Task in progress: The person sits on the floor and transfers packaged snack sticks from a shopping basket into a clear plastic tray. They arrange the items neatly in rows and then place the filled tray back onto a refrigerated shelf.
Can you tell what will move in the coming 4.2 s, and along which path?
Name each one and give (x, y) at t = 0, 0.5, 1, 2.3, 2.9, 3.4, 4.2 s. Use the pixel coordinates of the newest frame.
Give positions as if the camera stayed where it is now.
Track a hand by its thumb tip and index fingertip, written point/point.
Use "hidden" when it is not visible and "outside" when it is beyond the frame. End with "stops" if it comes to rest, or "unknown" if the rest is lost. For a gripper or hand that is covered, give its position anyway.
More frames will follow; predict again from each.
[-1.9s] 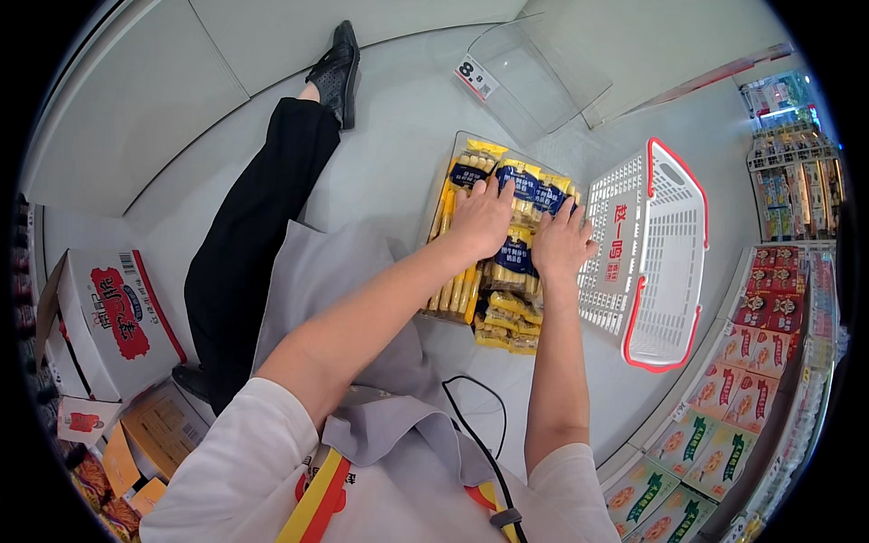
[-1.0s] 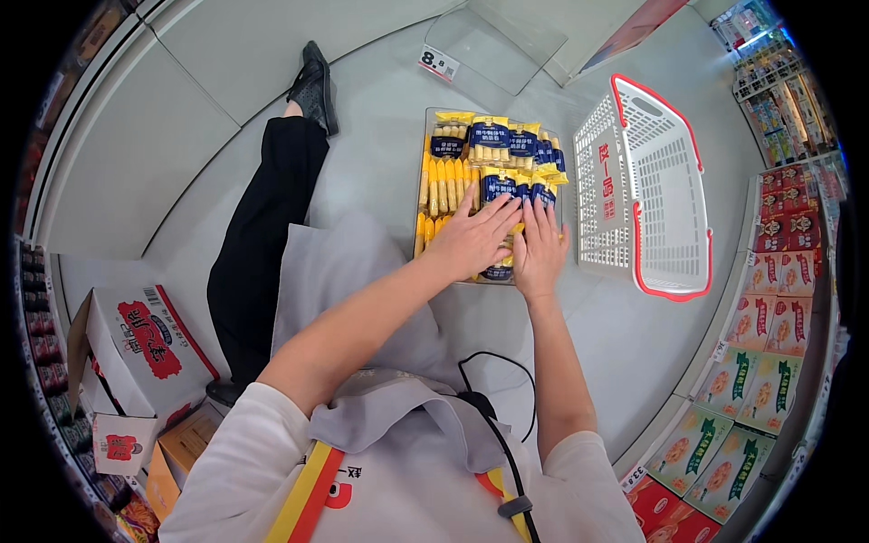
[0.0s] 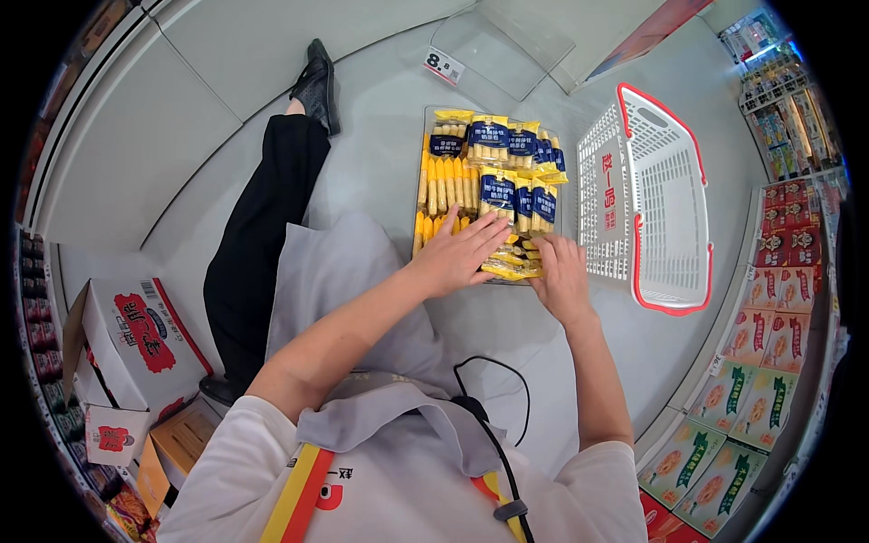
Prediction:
right hand: (535, 276)/(538, 241) (530, 280)/(529, 246) (538, 293)/(532, 249) (560, 249)/(562, 222) (540, 239)/(548, 205) (523, 225)/(532, 208) (559, 325)/(577, 316)

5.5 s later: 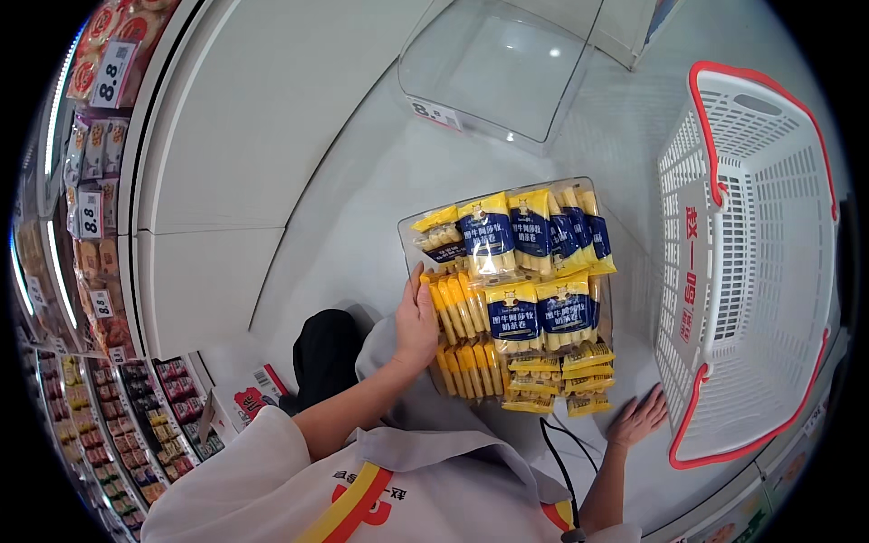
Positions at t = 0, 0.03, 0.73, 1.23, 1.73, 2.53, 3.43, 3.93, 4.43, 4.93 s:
clear plastic tray of yellow snack packs: (512, 292) (508, 291) (513, 291) (523, 302) (531, 303) (124, 141) hidden hidden hidden hidden
left hand: (420, 286)/(418, 266) (419, 287)/(417, 266) (417, 286)/(412, 262) (444, 291)/(446, 266) (454, 283)/(466, 246) (148, 232)/(190, 191) unknown
right hand: (637, 397)/(659, 385) (635, 399)/(655, 387) (632, 411)/(650, 405) (547, 401)/(549, 390) (578, 371)/(574, 355) (92, 62)/(177, 21) unknown

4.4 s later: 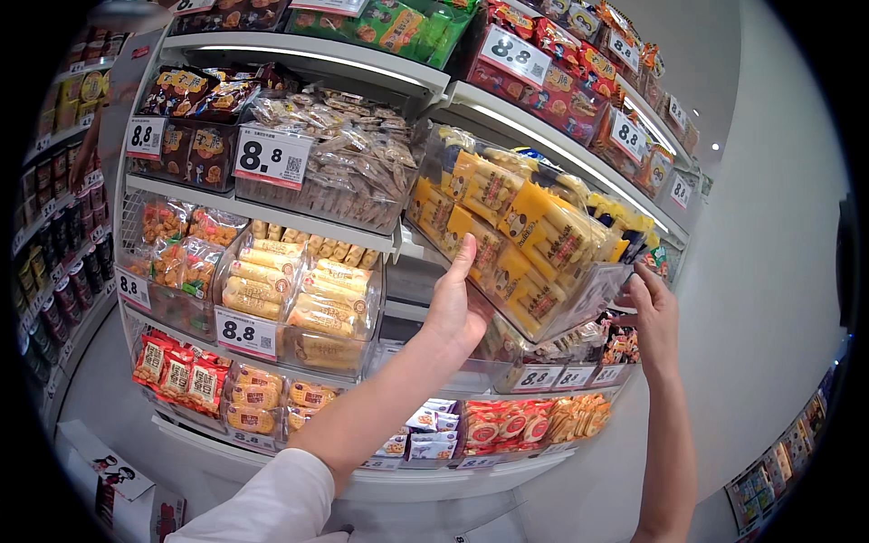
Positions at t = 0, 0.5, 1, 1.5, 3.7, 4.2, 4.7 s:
clear plastic tray of yellow snack packs: (527, 231) (525, 227) (487, 197) (490, 196) (470, 184) (491, 205) (495, 205)
left hand: (467, 234)/(485, 235) (438, 278)/(425, 243) (428, 203)/(442, 158) (422, 213)/(435, 166) (360, 157)/(397, 127) (394, 196)/(420, 146) (413, 206)/(437, 156)
right hand: (633, 275)/(635, 262) (546, 277)/(588, 247) (489, 233)/(530, 215) (486, 238)/(524, 216) (479, 191)/(500, 186) (498, 215)/(517, 205) (504, 219)/(520, 209)

